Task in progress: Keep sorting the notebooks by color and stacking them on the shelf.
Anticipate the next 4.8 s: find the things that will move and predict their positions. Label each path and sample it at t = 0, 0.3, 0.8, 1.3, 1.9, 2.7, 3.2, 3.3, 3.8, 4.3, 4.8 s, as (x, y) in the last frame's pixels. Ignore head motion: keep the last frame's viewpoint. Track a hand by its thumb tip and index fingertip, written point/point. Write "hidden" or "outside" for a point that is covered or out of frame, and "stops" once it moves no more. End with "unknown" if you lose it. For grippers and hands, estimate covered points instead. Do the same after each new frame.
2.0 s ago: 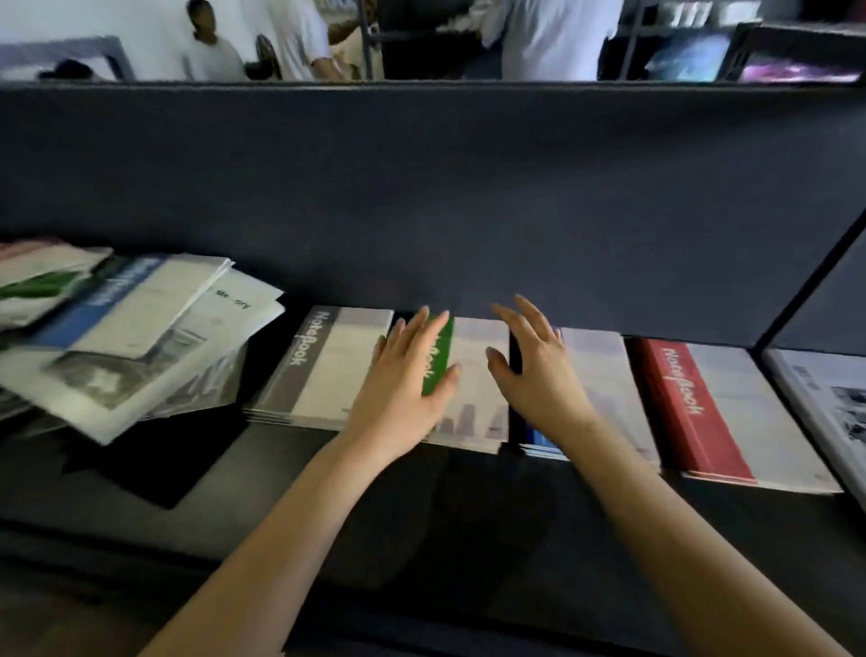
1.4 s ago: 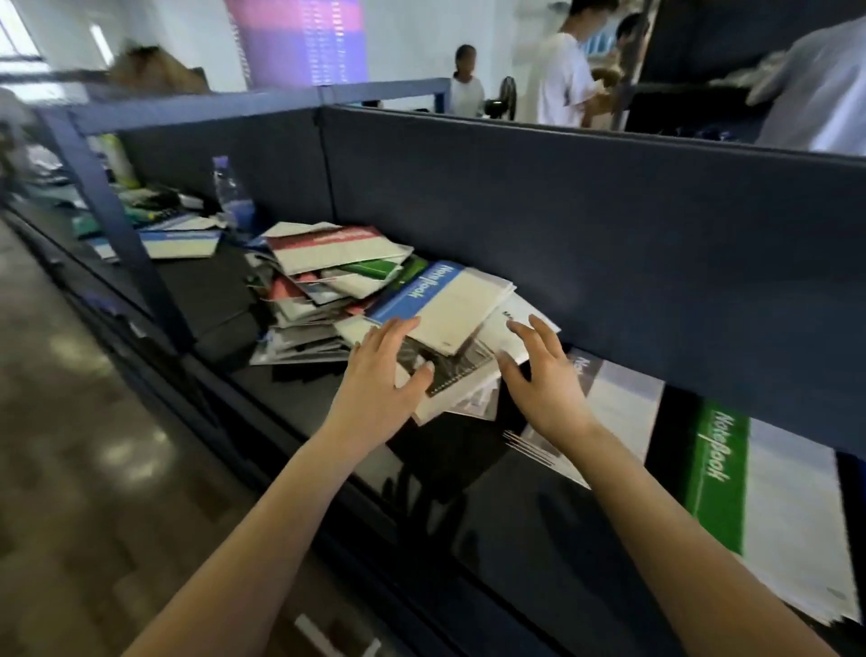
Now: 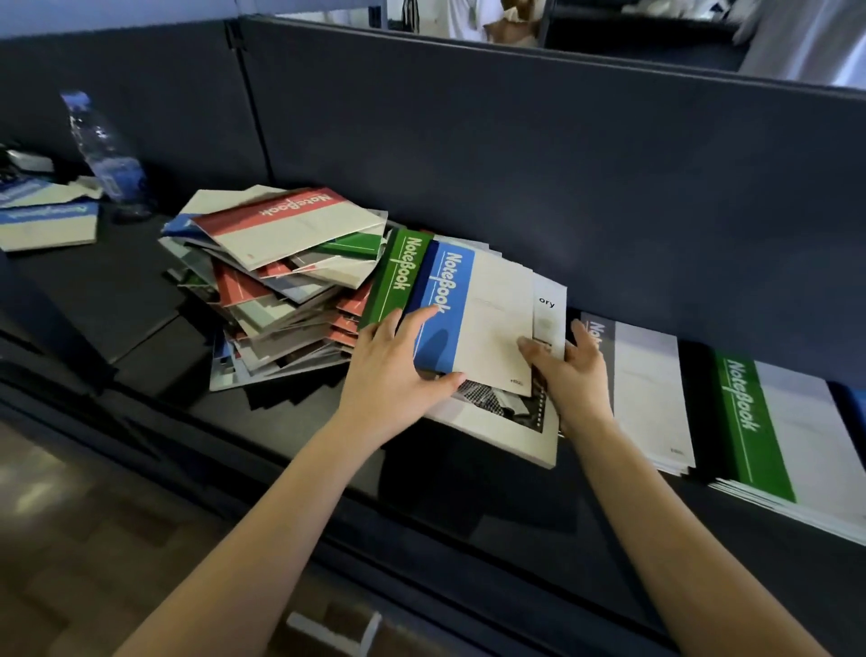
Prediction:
blue-striped notebook: (474, 317) (491, 332) (719, 377) outside outside outside outside stops
gray-striped notebook: hidden hidden (724, 247) outside outside (765, 432) (775, 437) (798, 435) (728, 399) (570, 396) (568, 382)
large Time & Memory notebook: (487, 382) (512, 377) (804, 372) outside outside (826, 437) (830, 434) (854, 434) (803, 396) (619, 394) (491, 436)
left hand: (462, 367)/(434, 297) (449, 366)/(433, 329) (664, 388)/(625, 302) outside outside (757, 457)/(747, 363) (767, 461)/(751, 367) (781, 461)/(773, 363) (775, 452)/(716, 322) (572, 443)/(518, 337) (442, 464)/(392, 396)
right hand: (516, 343)/(544, 320) (539, 351)/(590, 287) (835, 406)/outside outside outside outside outside outside (827, 453)/(823, 355) (647, 431)/(678, 354) (629, 415)/(633, 386)

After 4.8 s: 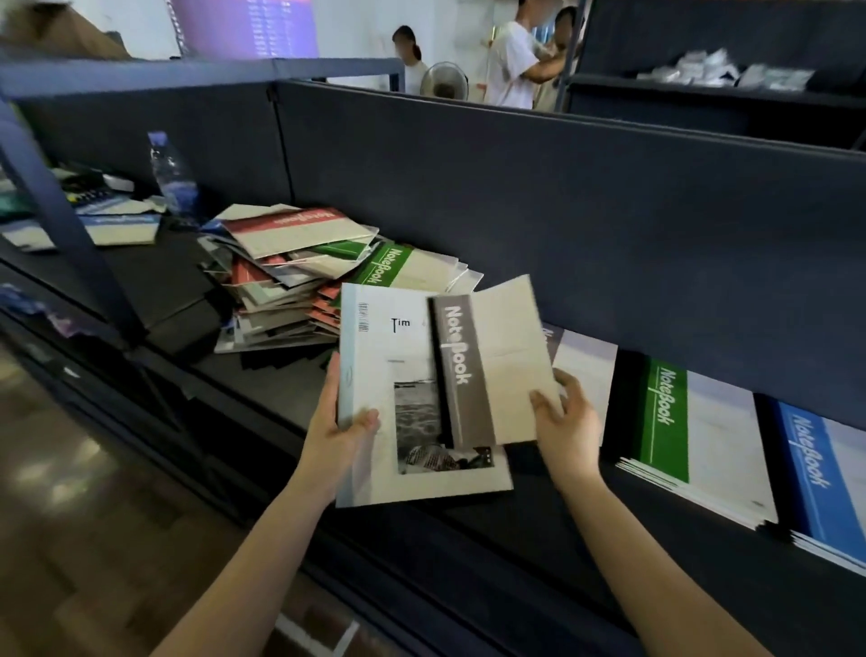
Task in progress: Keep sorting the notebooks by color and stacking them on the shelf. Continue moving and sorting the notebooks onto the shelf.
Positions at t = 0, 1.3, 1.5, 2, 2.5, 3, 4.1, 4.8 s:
gray-striped notebook: (495, 363) (557, 380) stops
large Time & Memory notebook: (417, 393) (728, 476) outside outside outside outside outside outside
left hand: (375, 412)/(340, 352) (669, 472)/(675, 376) (819, 581)/(858, 474) outside outside outside outside/(843, 434) (409, 317)/(403, 305)
right hand: (538, 389)/(549, 369) (797, 527)/(864, 499) outside outside outside outside outside (454, 320)/(451, 291)

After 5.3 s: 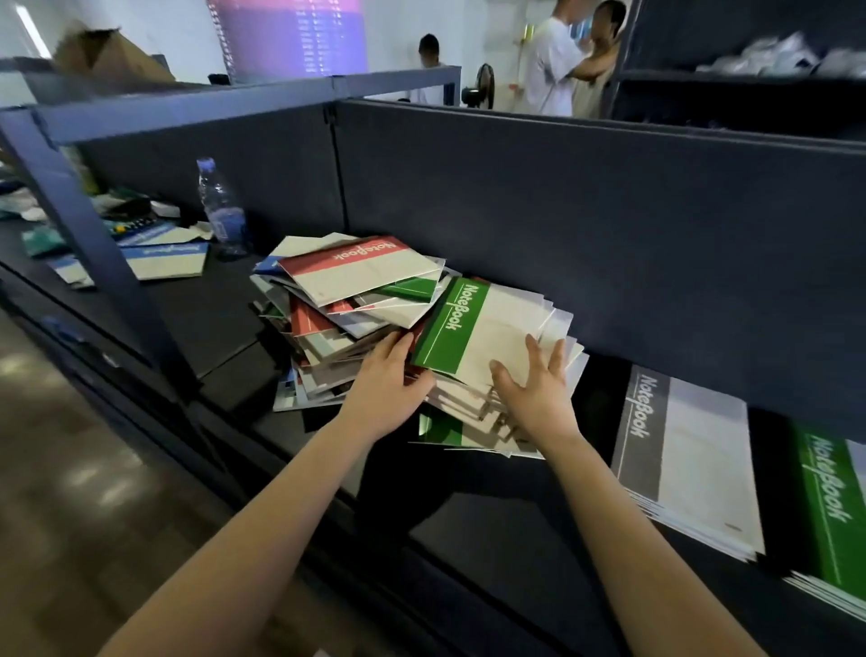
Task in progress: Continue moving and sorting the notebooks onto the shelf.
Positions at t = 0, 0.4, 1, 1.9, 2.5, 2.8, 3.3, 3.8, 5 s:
green-striped notebook: (480, 332) (507, 345) (532, 355) (714, 389) outside outside outside outside outside
red-striped notebook: hidden hidden hidden (615, 426) (863, 576) outside (768, 481) (837, 526) outside
blue-striped notebook: hidden hidden hidden hidden (693, 356) (705, 369) (578, 372) (594, 386) outside
gray-striped notebook: hidden hidden hidden hidden hidden outside (733, 351) (776, 371) outside
green-striped notebook: hidden hidden hidden hidden (830, 598) (862, 623) (730, 605) outside outside
left hand: (433, 369)/(411, 332) (488, 373)/(467, 334) (501, 375)/(480, 337) (633, 361)/(584, 313) (804, 451)/(786, 385) (831, 469)/(791, 399) (695, 461)/(664, 400) (741, 511)/(708, 438) outside
right hand: (490, 360)/(527, 332) (537, 375)/(562, 346) (556, 382)/(578, 352) (743, 425)/(788, 382) outside outside outside outside outside

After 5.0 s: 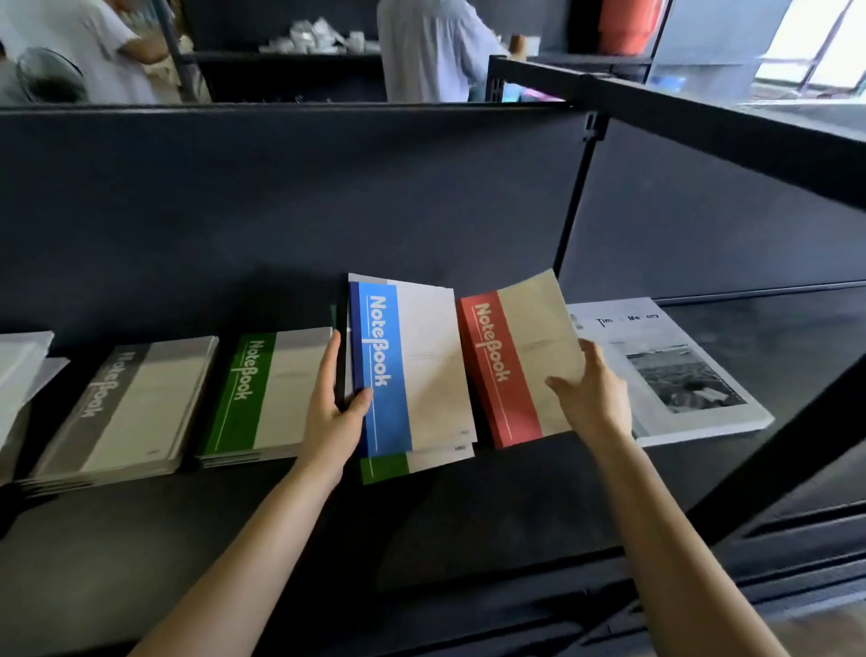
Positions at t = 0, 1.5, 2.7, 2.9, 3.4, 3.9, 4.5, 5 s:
red-striped notebook: (525, 359) (502, 363) stops
blue-striped notebook: (413, 368) (413, 310) (433, 381) stops
gray-striped notebook: (372, 279) (316, 348) (328, 344) (325, 318) (222, 361) (163, 387) (138, 410) (138, 410)
green-striped notebook: (406, 465) (330, 450) (280, 421) (253, 381) outside outside (96, 366) (283, 390)
left hand: (371, 384)/(339, 329) (281, 403)/(236, 339) (256, 377)/(202, 327) (230, 424)/(203, 359) outside outside (60, 426)/(12, 368) (253, 378)/(235, 340)
right hand: (551, 375)/(575, 340) (419, 357)/(447, 318) (338, 391)/(368, 338) (326, 376)/(358, 329) (219, 396)/(255, 332) (158, 430)/(169, 368) (122, 378)/(169, 317) (311, 395)/(324, 350)

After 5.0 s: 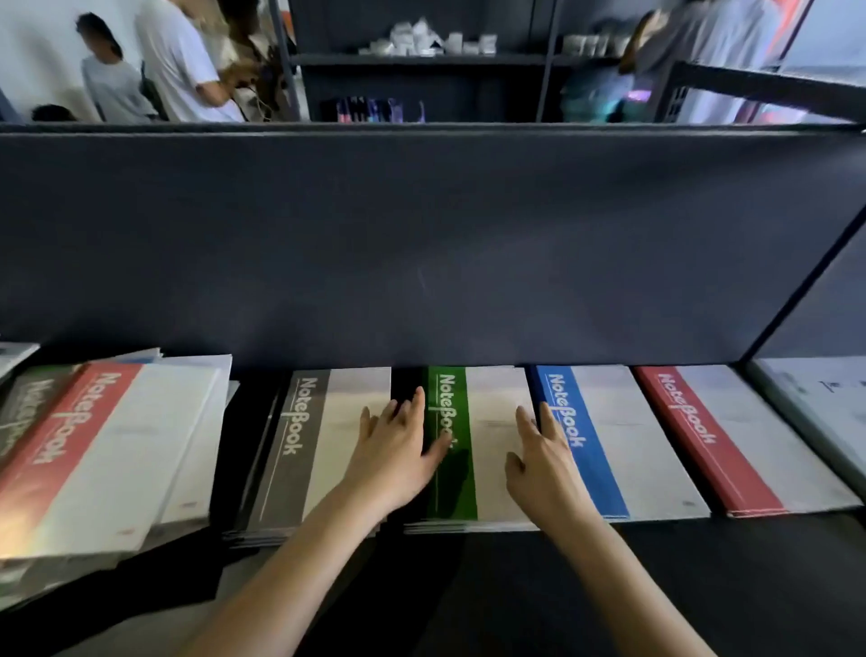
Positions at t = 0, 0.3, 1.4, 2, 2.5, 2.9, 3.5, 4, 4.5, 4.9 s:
blue-striped notebook: (616, 440) (616, 440) (616, 440) (593, 432) (591, 429) (591, 418) stops
left hand: (451, 430)/(419, 379) (465, 425)/(419, 378) (477, 431)/(432, 372) (619, 464)/(562, 412) (637, 451)/(567, 399) (844, 471)/(754, 427) (812, 437)/(730, 404) (468, 440)/(438, 394) outside outside
right hand: (512, 454)/(518, 399) (487, 438)/(490, 421) (530, 441)/(540, 374) (647, 476)/(663, 413) (663, 470)/(678, 405) (800, 476)/(826, 436) (806, 469)/(847, 422) (533, 421)/(531, 371) (96, 506)/(104, 444) (19, 535)/(66, 462)

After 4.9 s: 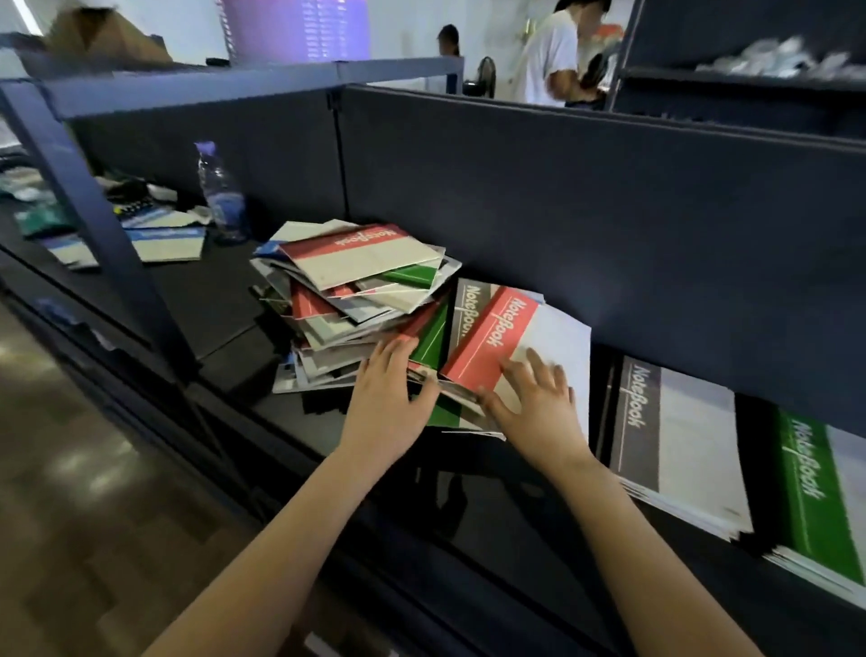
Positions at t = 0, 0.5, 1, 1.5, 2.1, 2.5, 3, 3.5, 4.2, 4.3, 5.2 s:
red-striped notebook: (514, 355) (536, 360) (520, 368) (497, 384) (553, 383) (751, 435) outside outside outside stops
blue-striped notebook: hidden (512, 295) (483, 304) (467, 285) (516, 316) (699, 353) outside outside outside outside outside
gray-striped notebook: hidden hidden hidden (463, 268) (515, 272) (698, 308) outside outside outside outside outside
green-striped notebook: hidden hidden (468, 297) (485, 254) (586, 252) (805, 288) outside outside outside outside outside
left hand: (431, 371)/(415, 331) (477, 363)/(437, 311) (472, 363)/(458, 301) (453, 382)/(429, 303) (491, 368)/(461, 296) (669, 402)/(647, 348) outside outside outside outside (847, 450)/(816, 402)
right hand: (482, 387)/(500, 353) (517, 383)/(564, 365) (506, 402)/(552, 365) (511, 432)/(553, 361) (553, 439)/(570, 414) (758, 491)/(802, 462) outside outside outside outside outside

